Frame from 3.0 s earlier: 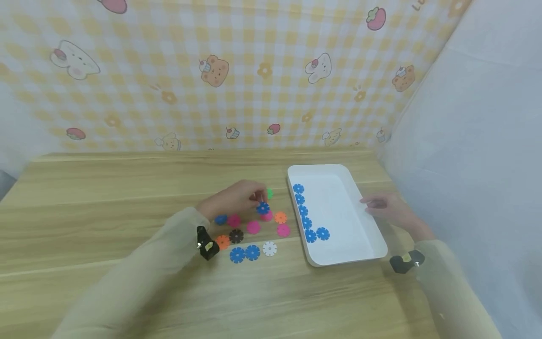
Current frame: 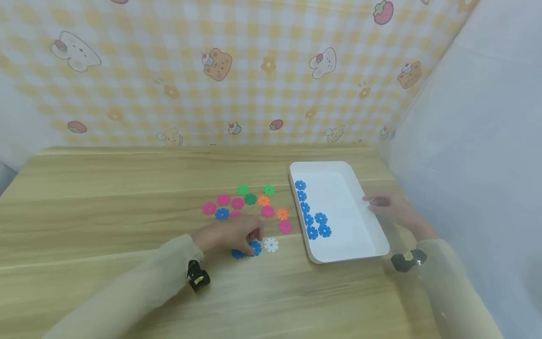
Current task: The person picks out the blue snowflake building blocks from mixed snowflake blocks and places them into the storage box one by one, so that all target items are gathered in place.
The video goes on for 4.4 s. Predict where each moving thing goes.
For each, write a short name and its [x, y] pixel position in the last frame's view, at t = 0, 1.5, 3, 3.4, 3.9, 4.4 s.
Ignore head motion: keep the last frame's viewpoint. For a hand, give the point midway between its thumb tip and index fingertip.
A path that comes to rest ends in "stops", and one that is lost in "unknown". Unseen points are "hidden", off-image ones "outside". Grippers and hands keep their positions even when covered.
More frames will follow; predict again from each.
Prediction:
blue snowflake block: [255, 249] hidden [316, 206] stops
left hand: [253, 250] [316, 214] [315, 197] [280, 205] [242, 246] [235, 253]

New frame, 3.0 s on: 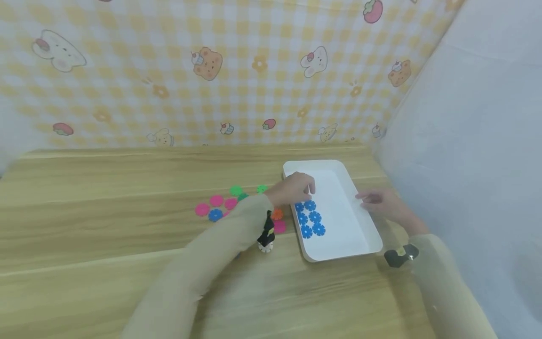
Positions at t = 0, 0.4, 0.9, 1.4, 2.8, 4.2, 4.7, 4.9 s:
blue snowflake block: [234, 255] [234, 255] [233, 253] [233, 253] [298, 196] [306, 194] stops
left hand: [309, 196] [274, 205] [236, 247] [228, 255] [296, 193] [308, 187] [284, 177] [258, 183]

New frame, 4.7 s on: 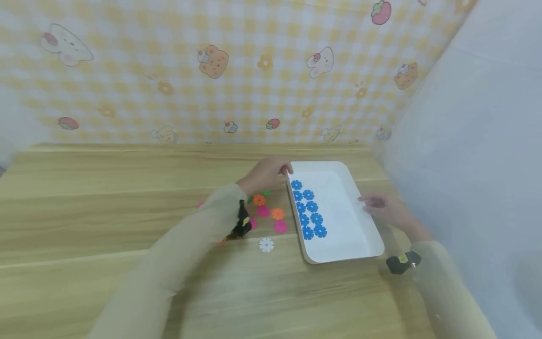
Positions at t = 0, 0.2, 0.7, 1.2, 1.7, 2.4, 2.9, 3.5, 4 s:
blue snowflake block: [218, 214] [218, 214] [218, 214] [217, 214] [218, 214] [251, 206] [296, 193] [311, 182] [305, 183]
left hand: [287, 177] [261, 183] [216, 212] [213, 216] [213, 217] [248, 204] [294, 189] [309, 177] [303, 176]

